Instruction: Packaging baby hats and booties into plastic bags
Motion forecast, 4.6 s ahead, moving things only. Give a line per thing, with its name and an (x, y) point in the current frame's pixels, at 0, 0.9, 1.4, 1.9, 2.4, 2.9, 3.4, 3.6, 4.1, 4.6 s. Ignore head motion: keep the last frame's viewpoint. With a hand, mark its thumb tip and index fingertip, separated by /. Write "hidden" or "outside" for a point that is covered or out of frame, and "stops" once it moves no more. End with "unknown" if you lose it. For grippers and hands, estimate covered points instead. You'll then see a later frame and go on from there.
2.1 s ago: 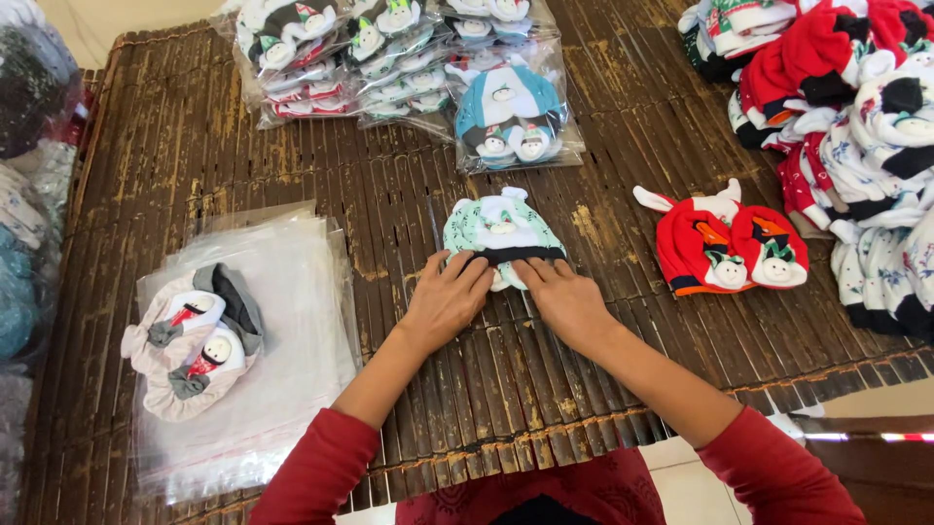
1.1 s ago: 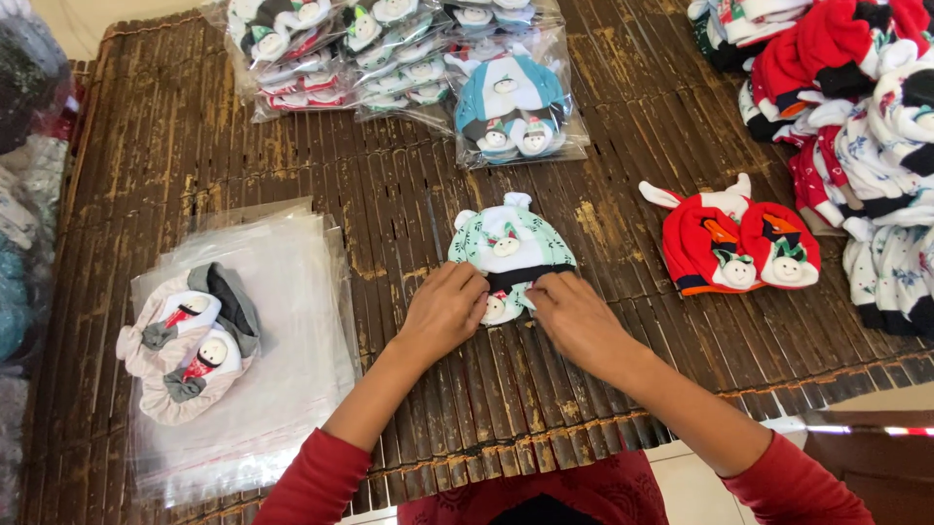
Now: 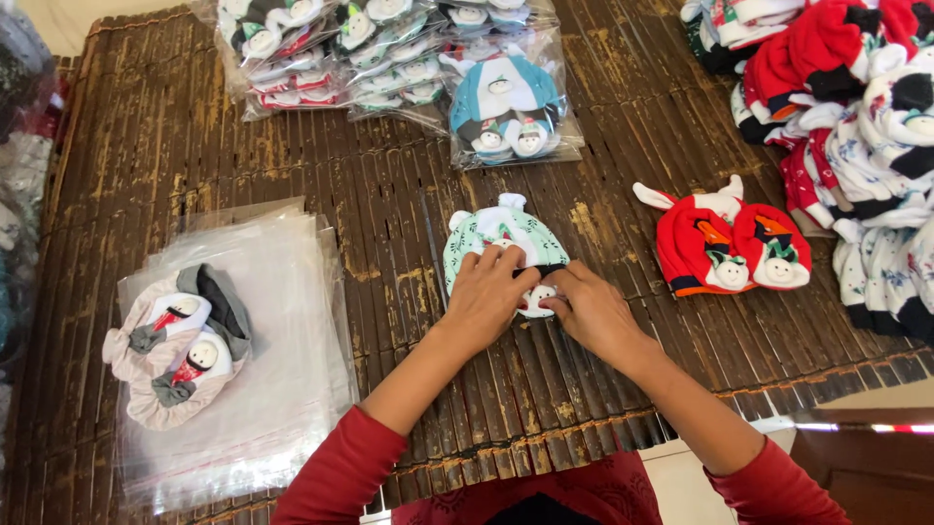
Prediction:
left hand: (522, 298)/(527, 281) (521, 296)/(529, 277) (522, 298)/(524, 283) (532, 297)/(529, 285) (487, 268)/(482, 266) (468, 301)/(469, 283) (460, 293)/(468, 292) (465, 286)/(468, 291) (471, 295)/(475, 294) (481, 304)/(486, 285)
right hand: (548, 304)/(548, 287) (548, 309)/(552, 292) (548, 297)/(551, 269) (555, 285)/(557, 257) (526, 301)/(518, 298) (484, 326)/(500, 288) (493, 328)/(498, 295) (502, 299)/(500, 290) (504, 302)/(508, 302) (506, 297)/(502, 287)

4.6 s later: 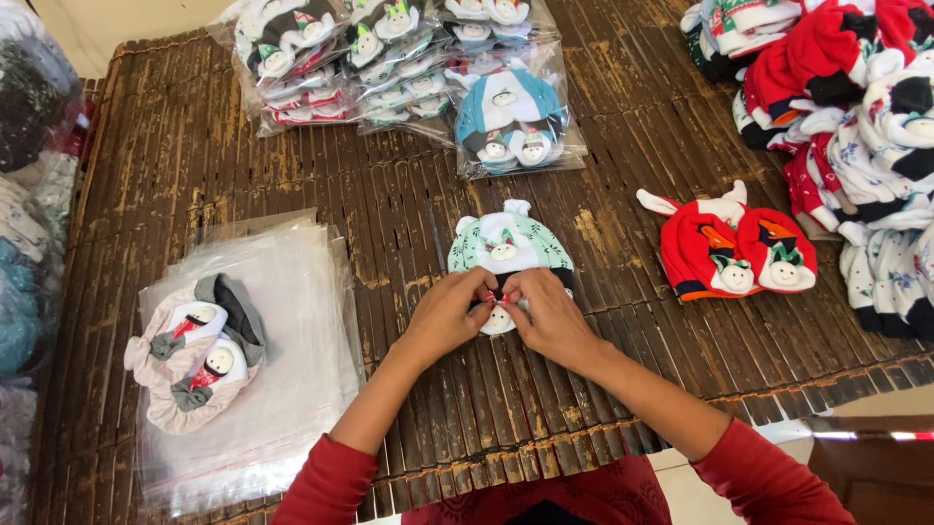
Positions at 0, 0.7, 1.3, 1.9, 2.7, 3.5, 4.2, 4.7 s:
clear plastic bag: hidden hidden hidden hidden hidden (259, 339) (374, 276) (445, 230)
left hand: (486, 311)/(490, 292) (478, 297)/(485, 293) (471, 312)/(472, 297) (483, 320)/(478, 314) (366, 301)/(367, 274) (246, 325)/(242, 316) (384, 258)/(379, 260) (453, 299)/(455, 303)
right hand: (511, 304)/(505, 293) (512, 303)/(511, 296) (566, 274)/(557, 269) (555, 312)/(558, 292) (572, 275)/(560, 256) (570, 291)/(559, 285) (421, 323)/(416, 312) (532, 242)/(523, 244)

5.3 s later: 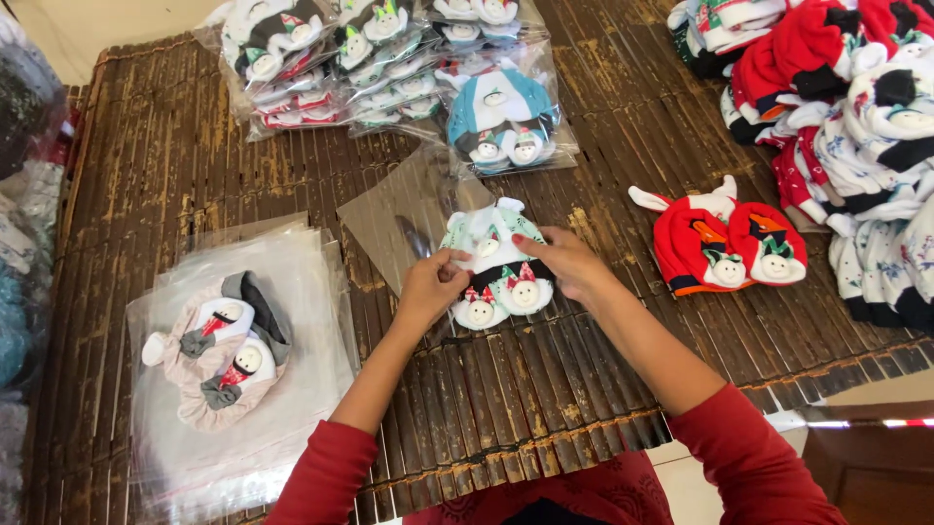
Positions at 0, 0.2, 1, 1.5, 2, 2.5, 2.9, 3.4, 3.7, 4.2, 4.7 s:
mint green baby hat and booties set: (496, 264) (494, 263) (575, 314) (531, 325) (544, 323) (538, 318) (530, 318) (522, 313) (511, 307) (506, 304) (480, 277)
clear plastic bag: (416, 226) (414, 223) (427, 258) (430, 256) (438, 246) (441, 254) (435, 253) (435, 253) (441, 255) (446, 244) (456, 234)
left hand: (464, 278)/(468, 263) (465, 275)/(472, 263) (483, 295)/(492, 283) (489, 272)/(493, 288) (522, 284)/(524, 262) (525, 302)/(503, 263) (535, 342)/(513, 291) (520, 326)/(525, 286) (524, 327)/(542, 291) (509, 379)/(488, 309) (450, 338)/(465, 304)
right hand: (515, 241)/(529, 237) (481, 244)/(504, 243) (590, 315)/(577, 258) (520, 307)/(518, 301) (499, 338)/(508, 323) (566, 299)/(547, 307) (566, 321)/(570, 297) (535, 313)/(543, 290) (532, 301)/(534, 290) (571, 332)/(584, 284) (528, 322)/(519, 262)

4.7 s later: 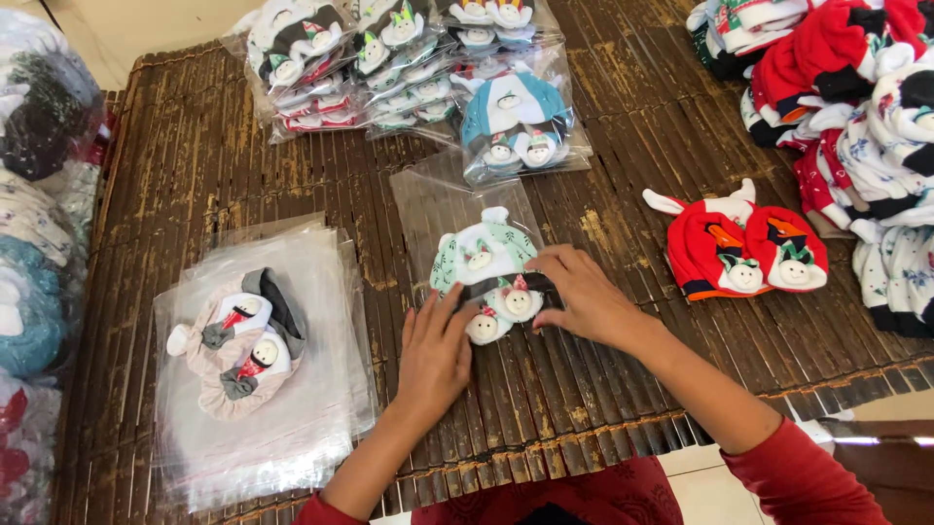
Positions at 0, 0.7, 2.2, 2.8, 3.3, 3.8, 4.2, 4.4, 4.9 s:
mint green baby hat and booties set: (489, 277) (493, 316) (489, 300) (482, 269) (481, 285) (458, 260) stops
clear plastic bag: (467, 236) (479, 259) (469, 271) (471, 264) (475, 284) (455, 275) (461, 272) (468, 281) (465, 281)
left hand: (460, 338)/(476, 305) (486, 385)/(469, 328) (486, 322)/(495, 286) (459, 334)/(473, 289) (496, 355)/(502, 314) (483, 343)/(498, 302) (482, 349)/(488, 306) (501, 405)/(490, 327) (416, 323)/(389, 300)
right hand: (538, 324)/(529, 264) (551, 379)/(526, 304) (508, 374)/(501, 323) (474, 336)/(473, 282) (488, 365)/(469, 309) (450, 328)/(432, 279) (451, 326)/(434, 281) (487, 355)/(482, 309) (537, 258)/(542, 270)

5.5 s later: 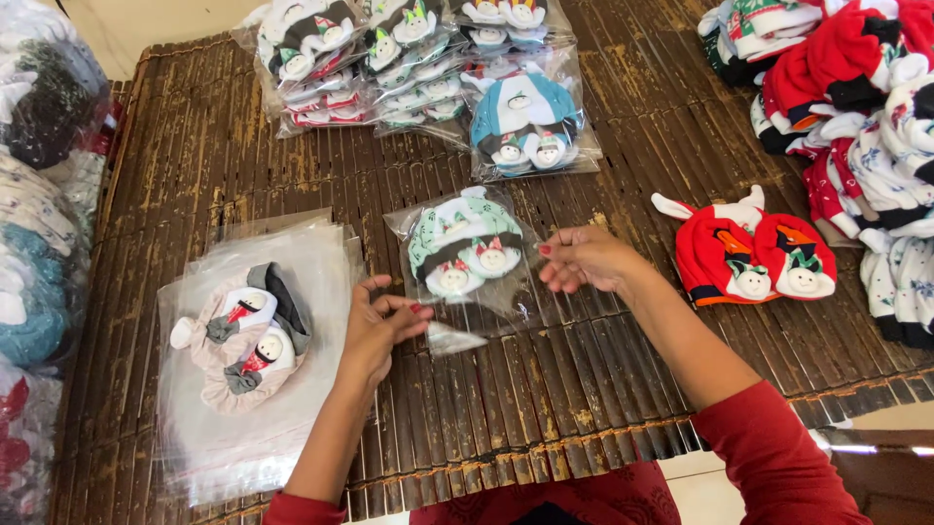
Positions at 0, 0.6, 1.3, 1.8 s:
mint green baby hat and booties set: (464, 245) (480, 254) (478, 216) (528, 93)
clear plastic bag: (470, 267) (481, 263) (475, 221) (528, 97)
left hand: (412, 306)/(385, 280) (425, 310)/(405, 282) (439, 272)/(412, 232) (489, 144)/(486, 119)
right hand: (545, 249)/(544, 256) (558, 281)/(558, 283) (547, 232)/(530, 195) (575, 113)/(573, 86)

